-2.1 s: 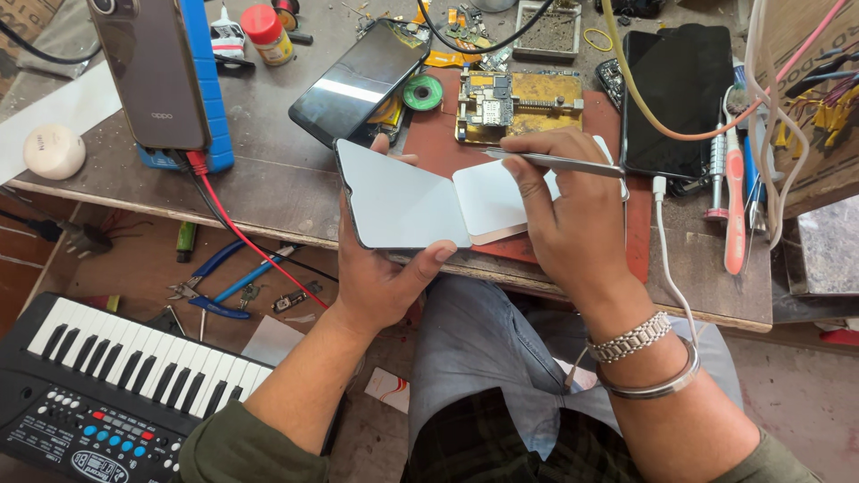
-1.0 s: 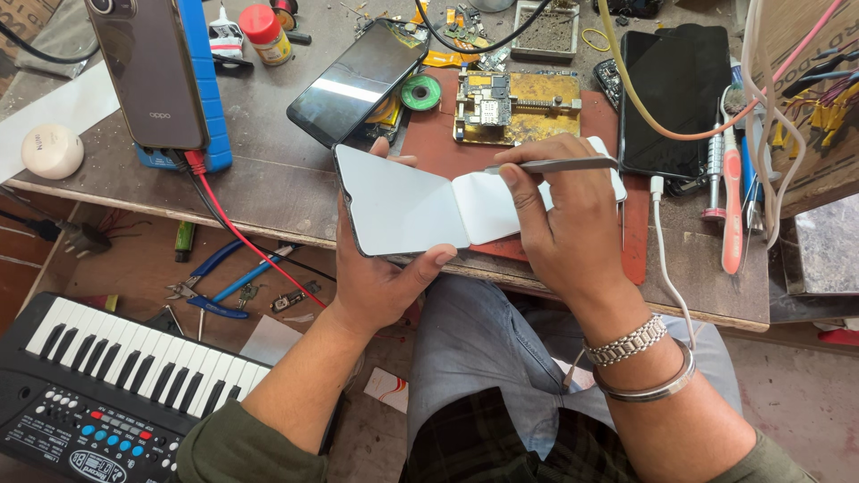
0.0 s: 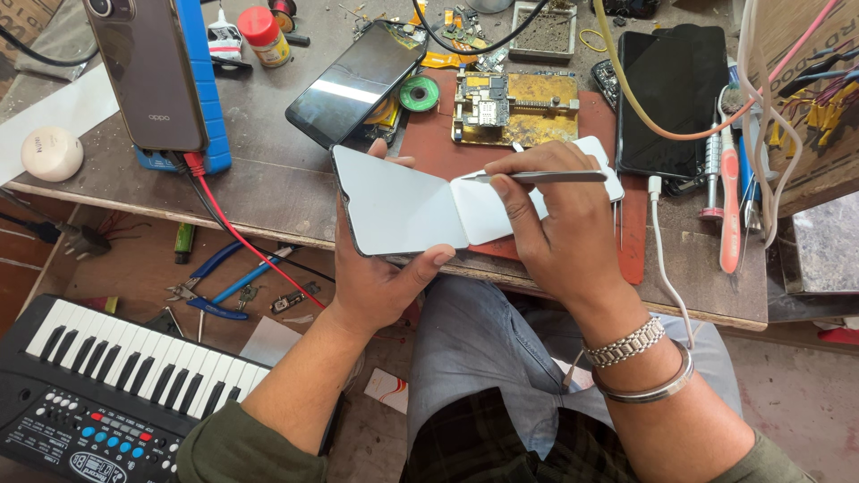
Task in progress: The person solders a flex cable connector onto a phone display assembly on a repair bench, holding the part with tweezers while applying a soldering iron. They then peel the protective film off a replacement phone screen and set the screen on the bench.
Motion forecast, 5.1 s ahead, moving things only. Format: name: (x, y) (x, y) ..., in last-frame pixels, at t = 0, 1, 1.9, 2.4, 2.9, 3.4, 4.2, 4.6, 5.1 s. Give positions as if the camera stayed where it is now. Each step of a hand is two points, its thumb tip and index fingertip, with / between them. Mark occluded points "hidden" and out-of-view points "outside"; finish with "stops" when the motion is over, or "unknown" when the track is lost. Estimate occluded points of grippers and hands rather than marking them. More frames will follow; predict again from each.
phone display assembly with white fold-out sheet: (432, 211) (432, 211) (432, 212) (432, 211) (429, 213) (408, 217) stops
metal tweezers: (537, 177) (518, 187) (589, 235) (604, 232) (751, 246) (686, 210) (646, 133) (646, 131) (655, 137)
left hand: (449, 253)/(375, 156) (448, 253)/(373, 156) (446, 254)/(370, 156) (446, 253)/(370, 154) (436, 252)/(360, 155) (418, 254)/(347, 158) (429, 258)/(350, 156) stops
right hand: (494, 180)/(495, 174) (484, 193)/(483, 179) (543, 234)/(540, 227) (561, 226)/(557, 223) (743, 247)/(719, 227) (658, 199)/(653, 188) (602, 134)/(603, 128) (604, 132)/(607, 129) (612, 139)/(613, 132)

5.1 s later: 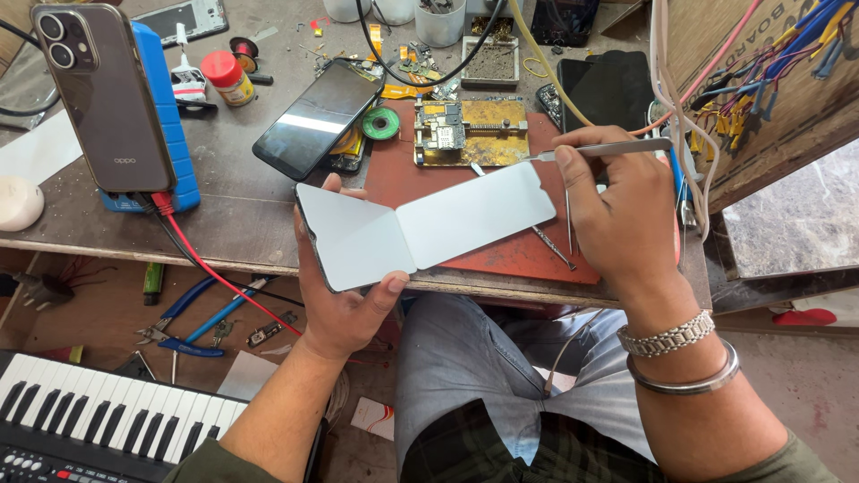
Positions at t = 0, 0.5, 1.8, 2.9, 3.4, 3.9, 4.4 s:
metal tweezers: (599, 150) (599, 176) (514, 259) (503, 313) stops
right hand: (561, 154)/(562, 148) (566, 173)/(565, 167) (480, 258)/(479, 236) (465, 307)/(466, 287) (464, 307)/(465, 287) (464, 305)/(466, 285) (467, 300)/(469, 283)

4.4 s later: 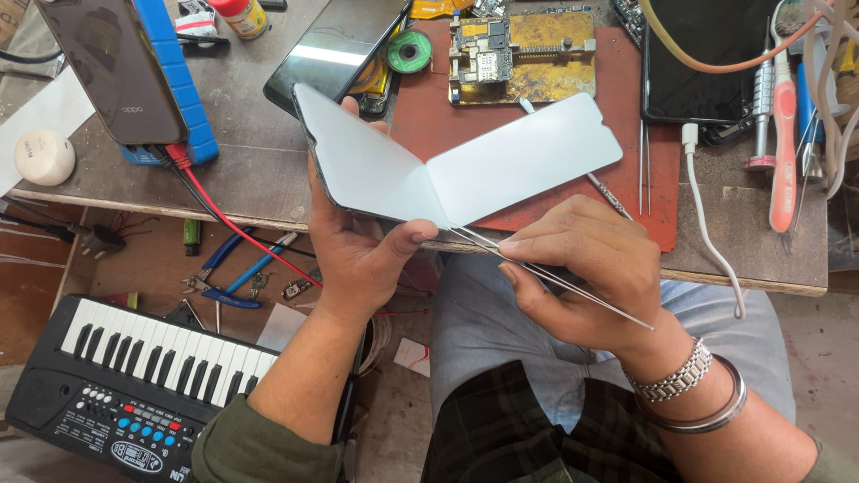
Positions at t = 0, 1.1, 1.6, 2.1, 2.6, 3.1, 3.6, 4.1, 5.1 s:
metal tweezers: (550, 278) (572, 277) (588, 258) (705, 239) (691, 232) (701, 233) stops
left hand: (428, 237)/(347, 123) (428, 230)/(347, 127) (421, 228)/(341, 125) (406, 228)/(330, 126) (408, 233)/(330, 127) (412, 234)/(332, 128) stops
right hand: (508, 263)/(511, 245) (530, 255)/(536, 247) (549, 237)/(563, 220) (668, 198)/(689, 206) (647, 192)/(669, 199) (660, 196)/(681, 206) (652, 193)/(673, 205) stops

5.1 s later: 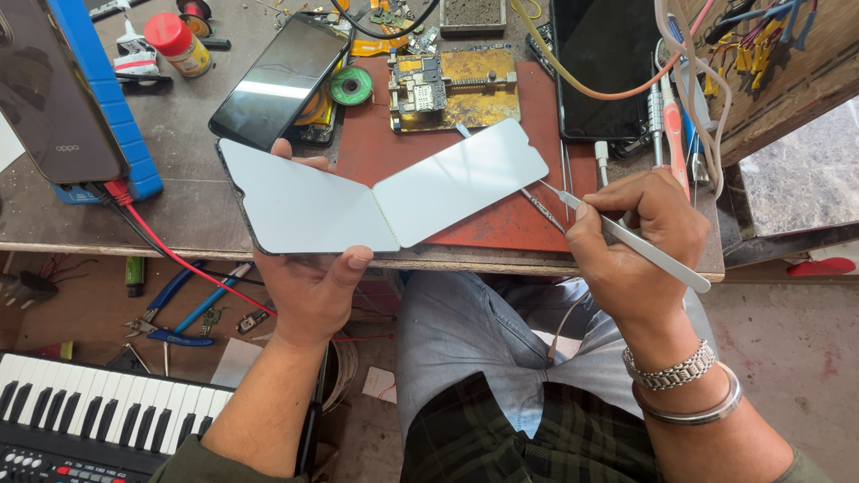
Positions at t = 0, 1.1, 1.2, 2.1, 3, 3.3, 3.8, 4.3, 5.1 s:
phone display assembly with white fold-out sheet: (356, 215) (359, 215) (359, 215) (364, 211) (359, 223) (355, 230) stops
metal tweezers: (623, 233) (625, 233) (621, 233) (605, 231) (504, 274) (508, 289) (503, 294) stops
left hand: (368, 255)/(283, 159) (372, 254)/(286, 159) (371, 254)/(286, 159) (383, 244)/(292, 157) (370, 257)/(289, 181) (364, 269)/(283, 194) stops
right hand: (583, 205)/(601, 212) (583, 202)/(601, 210) (582, 202)/(599, 210) (571, 206)/(589, 204) (474, 263)/(459, 236) (463, 279)/(459, 258) (455, 279)/(453, 261) stops

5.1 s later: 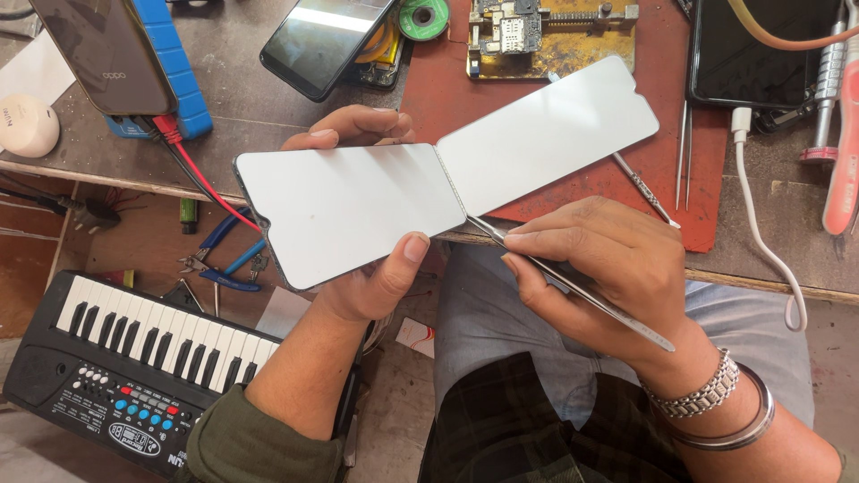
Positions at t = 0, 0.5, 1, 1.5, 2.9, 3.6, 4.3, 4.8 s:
metal tweezers: (569, 282) (567, 280) (567, 276) (567, 273) (573, 270) (570, 279) (564, 277) (554, 271)
left hand: (421, 235)/(336, 145) (421, 232)/(338, 143) (427, 229)/(339, 140) (431, 227)/(342, 137) (429, 221)/(345, 136) (434, 218)/(354, 133) (440, 227)/(350, 136) (441, 226)/(351, 133)

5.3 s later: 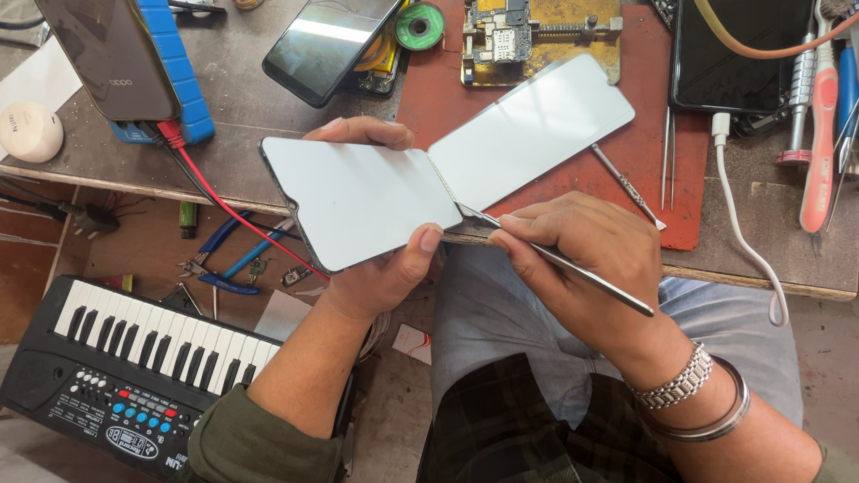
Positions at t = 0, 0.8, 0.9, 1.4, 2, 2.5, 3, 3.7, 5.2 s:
phone display assembly with white fold-out sheet: (411, 193) (414, 190) (413, 190) (413, 191) (415, 191) (415, 196) (416, 193) (415, 194) (393, 161)
metal tweezers: (552, 258) (554, 264) (551, 265) (544, 264) (531, 259) (549, 266) (566, 258) (551, 257) (569, 228)
left hand: (437, 227)/(352, 138) (437, 225)/(348, 132) (438, 225)/(348, 132) (439, 228)/(350, 136) (440, 226)/(354, 136) (441, 233)/(356, 143) (445, 231)/(359, 141) (443, 226)/(358, 141) (321, 137)/(274, 85)
right hand: (499, 238)/(513, 228) (503, 244)/(516, 225) (501, 245)/(514, 226) (497, 243)/(505, 226) (487, 238)/(500, 220) (498, 247)/(506, 217) (505, 239)/(509, 213) (502, 235)/(503, 218) (530, 227)/(523, 170)

